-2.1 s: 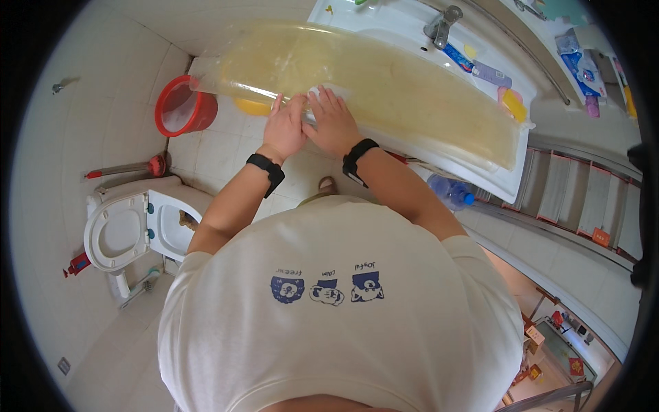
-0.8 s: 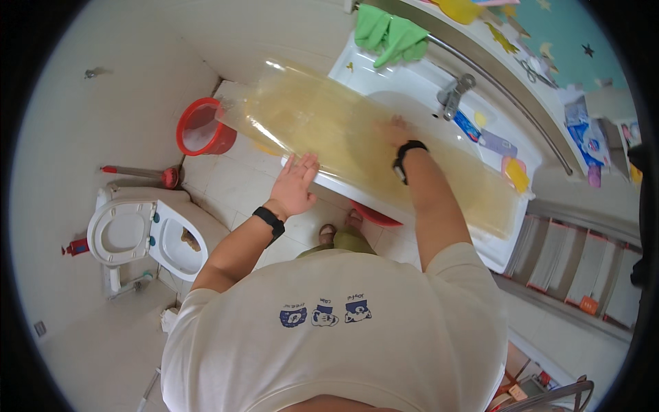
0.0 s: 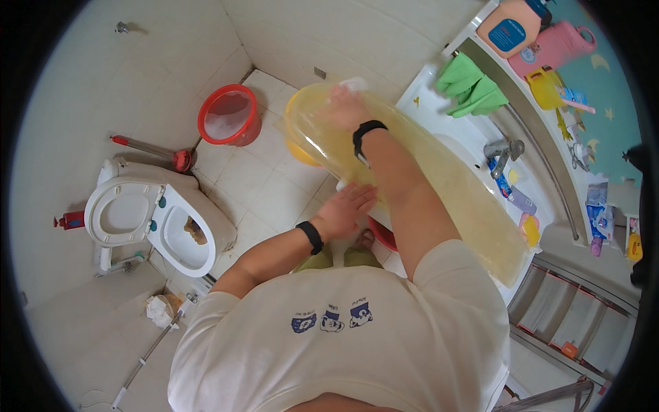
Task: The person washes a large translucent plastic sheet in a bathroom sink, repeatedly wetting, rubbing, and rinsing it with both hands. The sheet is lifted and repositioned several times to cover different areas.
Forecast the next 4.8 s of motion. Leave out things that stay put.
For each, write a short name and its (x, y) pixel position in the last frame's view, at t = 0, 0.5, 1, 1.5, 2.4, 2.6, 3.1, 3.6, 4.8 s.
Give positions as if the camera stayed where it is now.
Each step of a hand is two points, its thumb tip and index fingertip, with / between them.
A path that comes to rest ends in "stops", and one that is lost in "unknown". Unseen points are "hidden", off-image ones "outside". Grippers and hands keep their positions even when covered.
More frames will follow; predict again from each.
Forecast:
translucent yellowish plastic sheet: (414, 167) (403, 183) (391, 165) (390, 171) (433, 208) (429, 208) (471, 210) (433, 202) (433, 197)
small white wipe: (352, 85) (402, 110) (389, 107) (376, 104) (480, 210) (474, 210) hidden hidden (413, 173)
left hand: (355, 223)/(373, 199) (356, 220)/(377, 198) (292, 128)/(287, 124) (281, 130)/(285, 137) (387, 161)/(420, 133) (399, 163)/(410, 148) (427, 154)/(436, 154) (380, 209)/(398, 205) (364, 212)/(393, 206)
right hand: (316, 115)/(330, 96) (385, 126)/(398, 108) (391, 109)/(396, 111) (370, 111)/(381, 98) (471, 233)/(479, 210) (468, 231)/(473, 213) (511, 241)/(513, 233) (438, 237)/(459, 228) (408, 184)/(409, 164)

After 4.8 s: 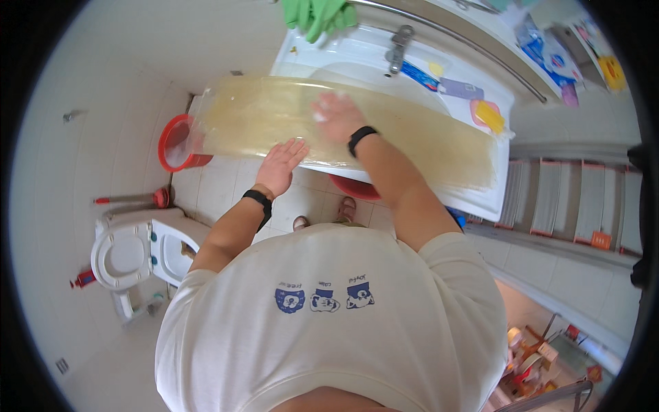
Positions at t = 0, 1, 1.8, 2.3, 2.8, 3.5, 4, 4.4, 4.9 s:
translucent yellowish plastic sheet: (350, 124) (321, 133) (333, 130) (346, 137) (362, 144) (370, 143) (374, 141) (387, 145) (399, 142)
small white wipe: (321, 111) (279, 83) (425, 117) (444, 139) (462, 184) (473, 200) (455, 194) (468, 200) (474, 199)
left hand: (286, 166)/(307, 147) (303, 179)/(317, 151) (300, 185)/(315, 153) (299, 189)/(312, 152) (295, 187)/(311, 149) (291, 186)/(305, 149) (294, 179)/(306, 142) (358, 184)/(375, 159) (372, 167)/(383, 152)
right hand: (320, 124)/(315, 106) (266, 105)/(282, 76) (416, 119)/(430, 115) (430, 141)/(447, 137) (449, 186)/(466, 175) (465, 201)/(478, 194) (447, 198)/(460, 188) (461, 208)/(474, 194) (468, 208)/(473, 194)

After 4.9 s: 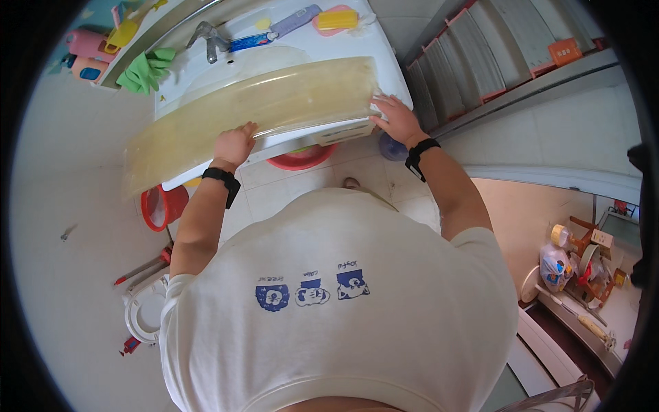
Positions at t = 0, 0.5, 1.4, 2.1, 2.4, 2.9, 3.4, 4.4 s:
translucent yellowish plastic sheet: (252, 107) (246, 116) (250, 117) (252, 116) (252, 117) (241, 122) (234, 127) (223, 133)
small white wipe: (376, 104) (361, 107) (389, 92) (374, 93) (369, 89) (364, 60) hidden hidden
left hand: (252, 141)/(255, 123) (263, 154)/(260, 131) (264, 148)/(271, 126) (277, 153)/(275, 127) (282, 153)/(276, 125) (280, 151)/(280, 131) (285, 152)/(289, 132) (198, 157)/(197, 138)
right hand: (375, 117)/(372, 100) (365, 114)/(366, 101) (385, 83)/(390, 90) (373, 109)/(369, 100) (356, 107)/(368, 86) (365, 72)/(361, 61) (318, 85)/(318, 73) (333, 109)/(326, 90)

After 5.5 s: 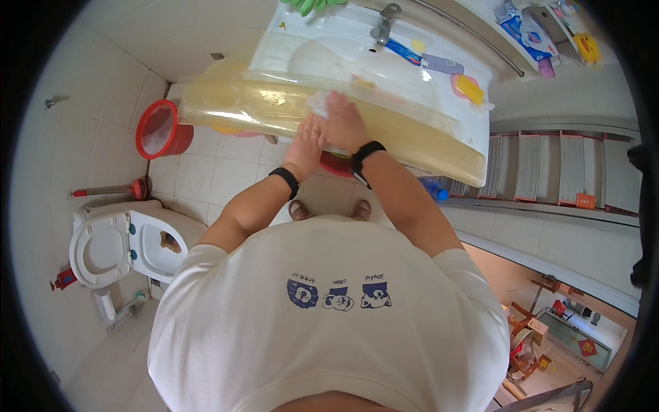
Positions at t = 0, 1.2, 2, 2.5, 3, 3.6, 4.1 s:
translucent yellowish plastic sheet: (329, 111) (321, 107) (332, 107) (336, 112) (348, 115) (360, 111) (341, 109)
small white wipe: (319, 104) (362, 109) (335, 107) (427, 137) (417, 131) (403, 123) (397, 118)
left hand: (315, 149)/(323, 125) (311, 133)/(339, 119) (295, 129)/(309, 112) (293, 131)/(310, 115) (287, 130)/(303, 117) (281, 127)/(294, 110) (289, 122)/(295, 106)
right hand: (324, 119)/(332, 98) (363, 122)/(360, 103) (338, 123)/(342, 104) (423, 135)/(429, 131) (396, 132)/(405, 121) (398, 140)/(408, 122) (391, 139)/(403, 111)

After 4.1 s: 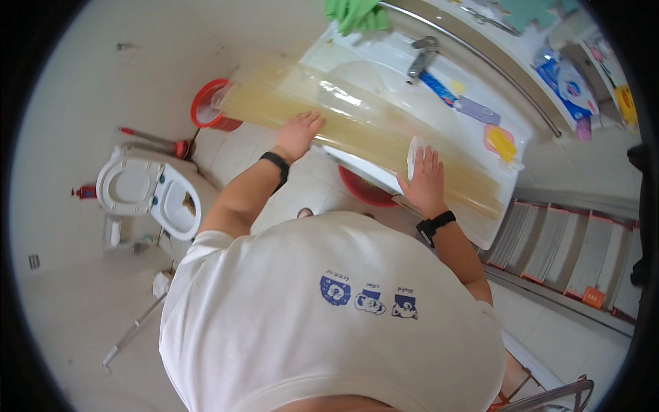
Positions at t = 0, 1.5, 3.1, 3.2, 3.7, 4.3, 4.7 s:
translucent yellowish plastic sheet: (360, 132) (315, 103) (332, 126) (334, 128) (341, 132) (319, 128) (343, 113)
small white wipe: (414, 154) (255, 107) (364, 183) (362, 183) (383, 180) (365, 175) (353, 171)
left hand: (311, 132)/(321, 119) (251, 119)/(249, 99) (246, 139)/(250, 136) (247, 141)/(250, 140) (242, 145)/(245, 148) (246, 128)/(248, 115) (261, 111)/(260, 101)
right hand: (402, 174)/(421, 149) (261, 123)/(261, 102) (368, 193)/(366, 174) (364, 195)/(362, 174) (373, 186)/(382, 176) (271, 157)/(276, 144) (353, 176)/(354, 159)

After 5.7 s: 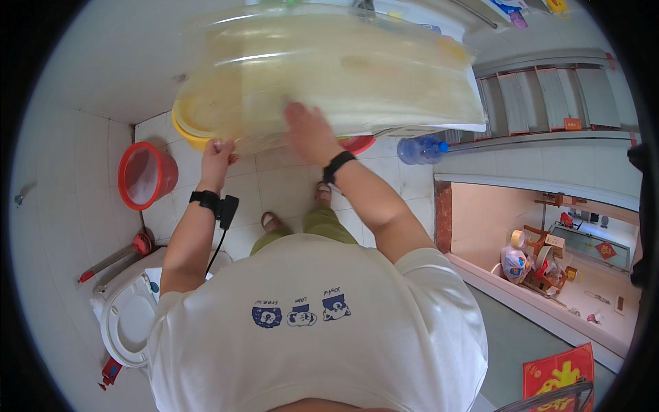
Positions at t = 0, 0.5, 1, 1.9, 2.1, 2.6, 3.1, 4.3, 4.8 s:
translucent yellowish plastic sheet: (332, 76) (346, 79) (331, 80) (314, 67) (317, 72) (325, 79) (361, 82) (355, 73) (339, 70)
small white wipe: (423, 111) (446, 105) (358, 80) (243, 78) (237, 104) (395, 109) hidden (413, 111) (340, 19)
left hand: (231, 140)/(227, 143) (208, 147)/(208, 154) (218, 147)/(217, 154) (246, 151)/(244, 148) (238, 144)/(241, 148) (224, 144)/(227, 153) (270, 171)/(278, 131) (283, 129)/(283, 126) (286, 142)/(291, 122)
right hand: (294, 133)/(297, 110) (437, 110)/(445, 104) (336, 104)/(354, 83) (247, 105)/(239, 86) (251, 136)/(239, 115) (374, 128)/(385, 108) (401, 123)/(404, 108) (416, 116)/(410, 107) (337, 25)/(336, 9)

